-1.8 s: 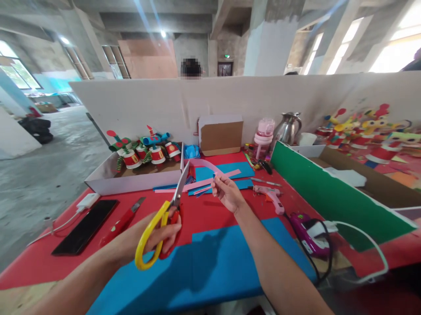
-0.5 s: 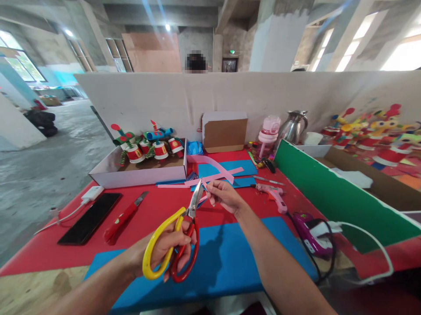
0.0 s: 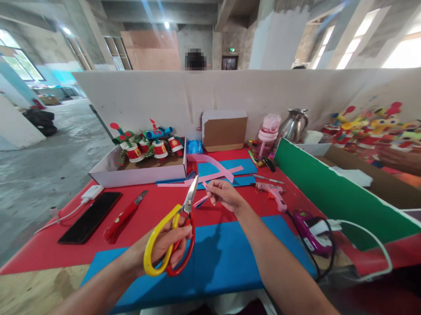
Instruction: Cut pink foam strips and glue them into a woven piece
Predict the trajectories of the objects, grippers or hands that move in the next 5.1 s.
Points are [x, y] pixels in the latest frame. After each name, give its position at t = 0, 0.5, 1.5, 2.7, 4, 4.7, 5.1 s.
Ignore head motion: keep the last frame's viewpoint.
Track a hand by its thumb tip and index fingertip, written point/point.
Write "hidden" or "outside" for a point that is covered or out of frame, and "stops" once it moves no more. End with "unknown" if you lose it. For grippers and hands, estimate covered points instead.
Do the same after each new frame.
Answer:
yellow and red scissors: [182, 215] [160, 220] [160, 204] [154, 191] stops
thin pink foam strip: [205, 186] [211, 184] [209, 187] [209, 187] [203, 184] [203, 202] hidden
left hand: [193, 225]/[183, 239] [157, 224]/[151, 226] unknown
right hand: [206, 185]/[209, 192] [211, 173]/[209, 179] [207, 178]/[207, 186] [211, 179]/[207, 186] [208, 182]/[212, 186] [202, 183]/[206, 190] [204, 184]/[206, 190]

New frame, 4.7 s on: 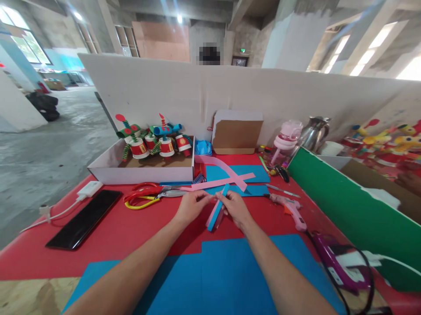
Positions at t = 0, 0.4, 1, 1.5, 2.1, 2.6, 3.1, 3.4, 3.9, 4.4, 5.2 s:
thin pink foam strip: [212, 213] hidden hidden hidden hidden hidden [215, 205] [229, 200] [238, 188] [235, 186] [222, 219]
thin blue foam strip: [218, 208] [218, 208] [216, 207] [216, 207] [214, 208] [213, 207] [206, 212] [201, 201] [219, 222] [207, 218] [194, 188]
thin pink foam strip: [219, 219] [219, 219] [219, 219] [219, 219] [219, 219] [219, 219] [219, 219] [219, 219] [224, 199] [217, 198] [219, 194]
thin blue foam strip: [211, 216] [211, 216] [211, 216] [211, 216] [211, 216] [211, 216] [211, 216] [211, 216] [217, 199] [212, 194] hidden
left hand: [211, 195]/[210, 199] [195, 196]/[205, 193] [195, 191]/[200, 190] [203, 182]/[204, 183] [203, 189]/[203, 189] [200, 183]/[200, 180] [218, 205]/[208, 204] [207, 198]/[201, 197] [206, 217]/[220, 216] [191, 211]/[205, 213] [215, 196]/[208, 203]
right hand: [213, 191]/[215, 198] [214, 191]/[216, 198] [214, 192]/[215, 199] [213, 191]/[215, 198] [213, 191]/[214, 197] [212, 193]/[213, 193] [213, 195]/[215, 195] [221, 189]/[220, 189] [231, 189]/[228, 196] [228, 188]/[227, 198] [207, 197]/[207, 213]

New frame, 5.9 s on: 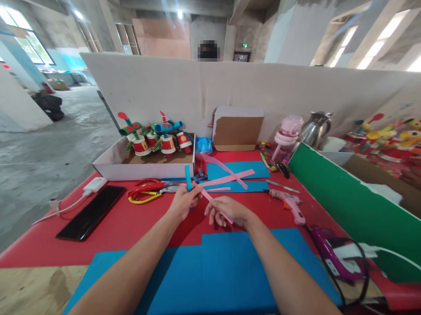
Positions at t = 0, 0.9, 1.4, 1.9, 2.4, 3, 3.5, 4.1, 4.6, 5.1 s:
pink hot glue gun: [289, 202] [289, 202] [289, 202] [289, 202] [289, 202] [289, 202] [289, 202] [286, 198] [277, 205] [272, 214]
thin pink foam strip: [216, 205] [217, 216] [217, 215] [219, 196] [231, 202] [225, 199] [234, 206] stops
thin blue foam strip: [189, 181] [193, 182] [186, 183] [210, 197] [210, 208] [208, 210] [202, 218] [203, 216] [206, 225] [207, 224]
left hand: [207, 184]/[199, 192] [210, 186]/[201, 195] [207, 185]/[199, 192] [224, 215]/[214, 216] [222, 204]/[215, 217] [220, 202]/[218, 211] [220, 202]/[210, 203] [222, 204]/[213, 204] [227, 211]/[218, 210] [227, 208]/[218, 210]
right hand: [206, 198]/[206, 214] [209, 196]/[209, 207] [203, 203]/[206, 212] [207, 194]/[207, 197] [219, 185]/[225, 194] [216, 188]/[221, 195] [248, 178]/[246, 184] [289, 208]/[285, 199] [279, 216]/[278, 211] [267, 222]/[270, 223]

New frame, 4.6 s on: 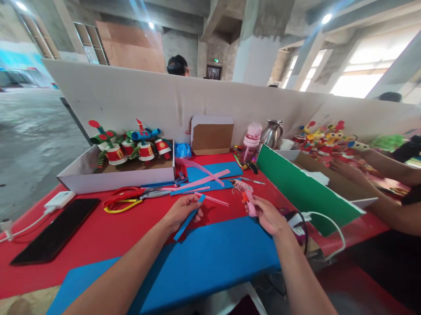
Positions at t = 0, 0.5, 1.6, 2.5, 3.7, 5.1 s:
pink hot glue gun: [246, 192] [242, 199] [231, 198] [226, 198] stops
thin pink foam strip: [214, 199] [213, 199] [210, 200] [206, 198] stops
right hand: [247, 201]/[247, 198] [238, 206]/[242, 208] [226, 205]/[226, 210] [221, 207]/[223, 207] [222, 206]/[222, 203] [223, 205]/[221, 203]

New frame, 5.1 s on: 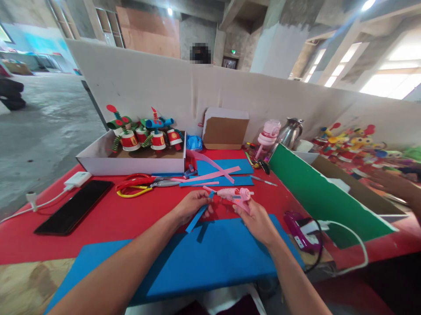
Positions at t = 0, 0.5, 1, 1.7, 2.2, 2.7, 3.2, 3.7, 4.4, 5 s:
pink hot glue gun: [238, 195] [238, 194] [237, 194] [237, 194] [239, 194] [240, 194] [261, 192] [262, 193] stops
thin pink foam strip: [216, 193] [216, 193] [216, 192] [216, 193] [216, 193] [216, 193] [222, 195] [223, 196] [206, 187] [205, 187]
thin blue foam strip: [199, 214] [199, 213] [199, 213] [199, 213] [198, 214] [199, 213] [197, 210] [197, 210] [188, 196] [189, 199]
left hand: [216, 200]/[210, 201] [216, 201]/[211, 202] [216, 200]/[210, 201] [217, 200]/[211, 201] [217, 200]/[211, 202] [217, 200]/[212, 202] [216, 196]/[210, 199] [215, 196]/[209, 198] [200, 178]/[194, 182] [202, 180]/[197, 183]
right hand: [234, 203]/[232, 201] [233, 202]/[231, 200] [233, 203]/[231, 199] [234, 202]/[231, 199] [235, 203]/[234, 201] [235, 203]/[235, 203] [254, 196]/[254, 202] [260, 194]/[266, 201] [207, 187]/[209, 187] [209, 191]/[207, 192]

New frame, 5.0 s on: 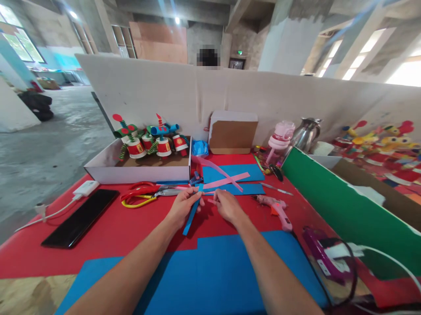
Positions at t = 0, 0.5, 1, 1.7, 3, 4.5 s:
thin pink foam strip: [210, 197] [210, 193] [212, 195] [214, 195] [218, 187] [226, 188]
thin blue foam strip: [193, 212] [193, 212] [195, 218] [194, 219] [199, 216] [204, 221]
left hand: [206, 192]/[202, 194] [207, 193]/[201, 197] [213, 198]/[207, 200] [213, 199]/[210, 198] [204, 190]/[199, 195] [211, 196]/[205, 200]
right hand: [215, 200]/[213, 202] [211, 190]/[212, 197] [206, 194]/[213, 195] [206, 193]/[210, 195] [208, 186]/[212, 188] [205, 190]/[206, 192]

